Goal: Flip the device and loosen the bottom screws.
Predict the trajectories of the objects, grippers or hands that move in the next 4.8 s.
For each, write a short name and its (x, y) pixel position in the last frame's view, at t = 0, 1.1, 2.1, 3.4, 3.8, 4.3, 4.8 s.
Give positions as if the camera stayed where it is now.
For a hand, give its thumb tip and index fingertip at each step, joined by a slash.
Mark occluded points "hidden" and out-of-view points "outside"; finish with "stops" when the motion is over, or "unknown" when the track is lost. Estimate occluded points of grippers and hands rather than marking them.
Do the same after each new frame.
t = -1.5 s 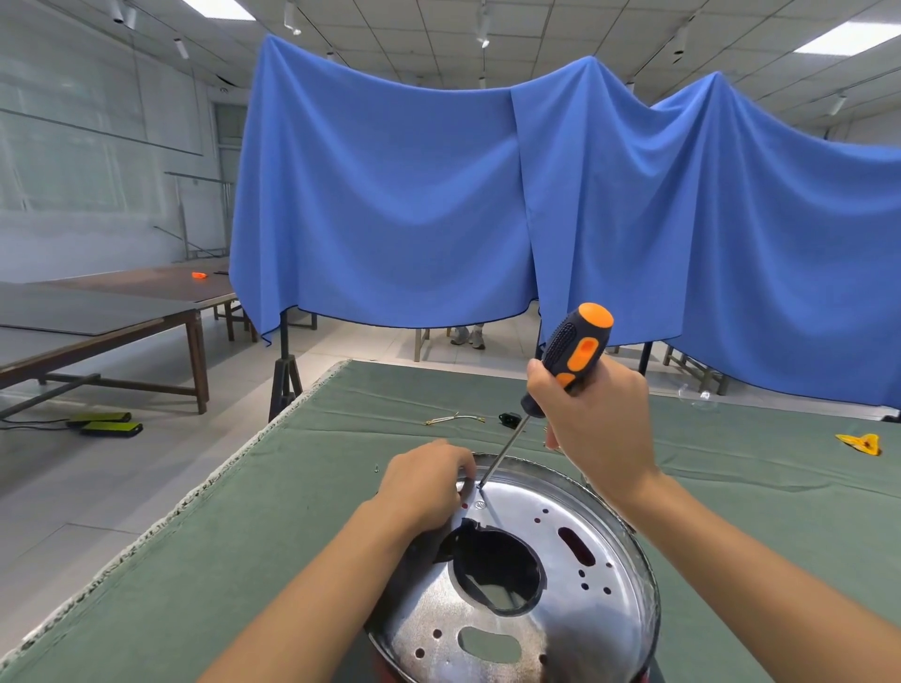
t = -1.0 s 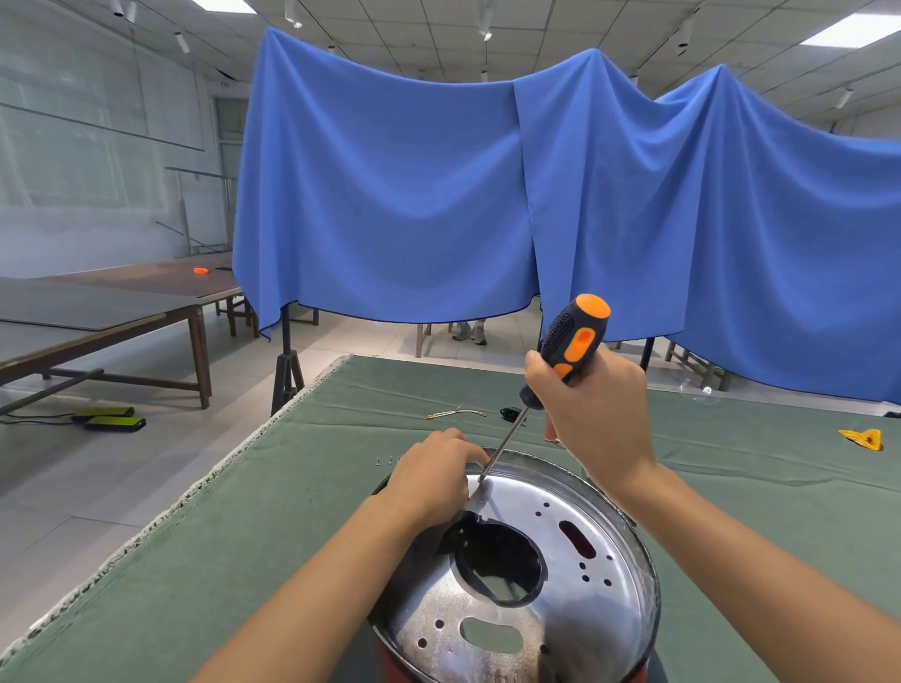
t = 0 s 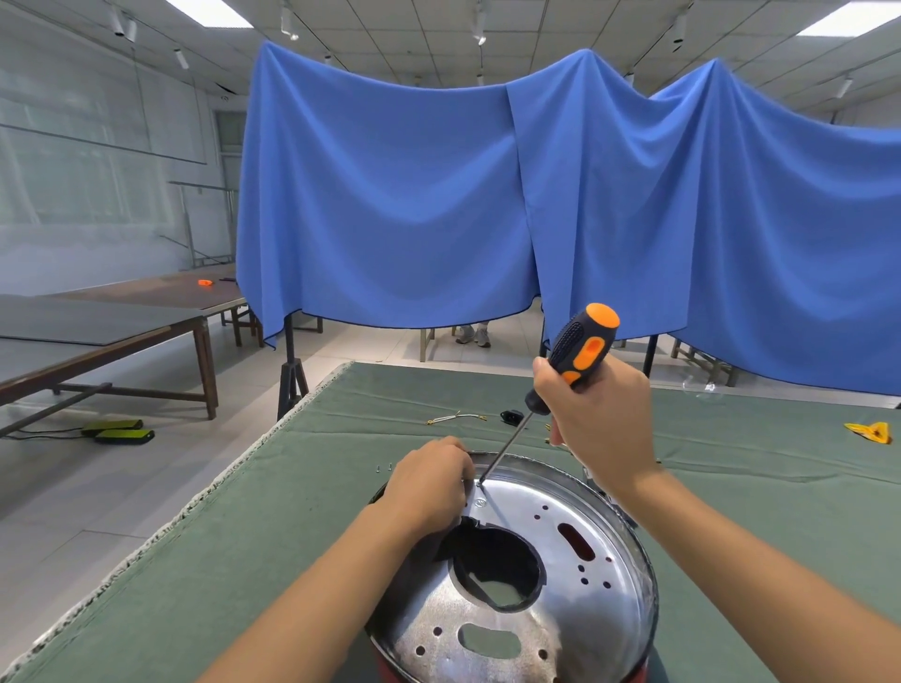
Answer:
black and orange screwdriver: (559, 376) (493, 344) (505, 343) (491, 345) (510, 351) (498, 351) (503, 355)
left hand: (453, 482)/(469, 492) (490, 426)/(495, 448) (487, 505)/(497, 441) (468, 489)/(478, 460) (469, 488)/(483, 466) stops
right hand: (539, 359)/(555, 393) (475, 302)/(501, 323) (476, 279)/(518, 285) (441, 291)/(497, 298) (465, 303)/(523, 302) (471, 279)/(504, 289) (488, 300)/(490, 293)

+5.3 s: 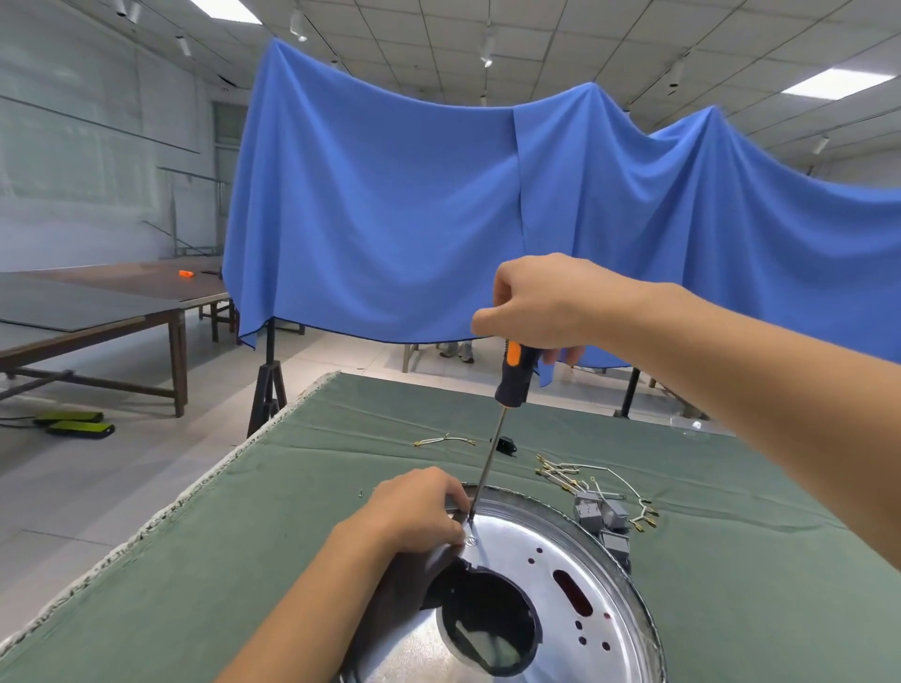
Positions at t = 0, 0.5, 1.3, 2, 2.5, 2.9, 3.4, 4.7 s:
black and orange screwdriver: (512, 387) (506, 386) (488, 387) (515, 386) (518, 386) (508, 383) (506, 381) (519, 438)
left hand: (464, 526)/(473, 502) (464, 523)/(472, 499) (462, 521)/(470, 501) (460, 520)/(469, 500) (461, 520)/(469, 500) (458, 519)/(470, 501) (461, 521)/(470, 496) (464, 505)/(473, 501)
right hand: (485, 320)/(509, 325) (489, 308)/(491, 317) (464, 331)/(470, 325) (487, 325)/(511, 315) (511, 319)/(506, 307) (498, 328)/(488, 288) (493, 306)/(501, 301) (517, 440)/(530, 417)

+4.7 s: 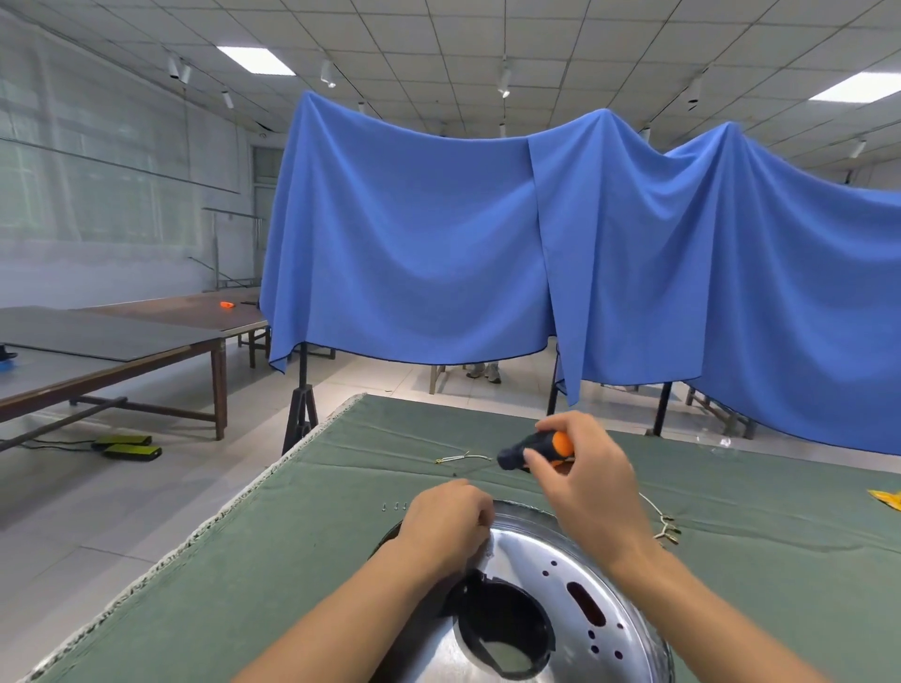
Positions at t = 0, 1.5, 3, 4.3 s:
black and orange screwdriver: (528, 452) (497, 490) (495, 489) hidden
round red cooker body with metal base plate: (518, 620) (505, 622) (505, 622) (507, 641)
left hand: (480, 518)/(489, 515) (370, 503)/(373, 502) (359, 508)/(373, 491) (405, 499)/(414, 530)
right hand: (526, 453)/(537, 432) (503, 532)/(505, 500) (504, 530)/(505, 508) (593, 550)/(615, 570)

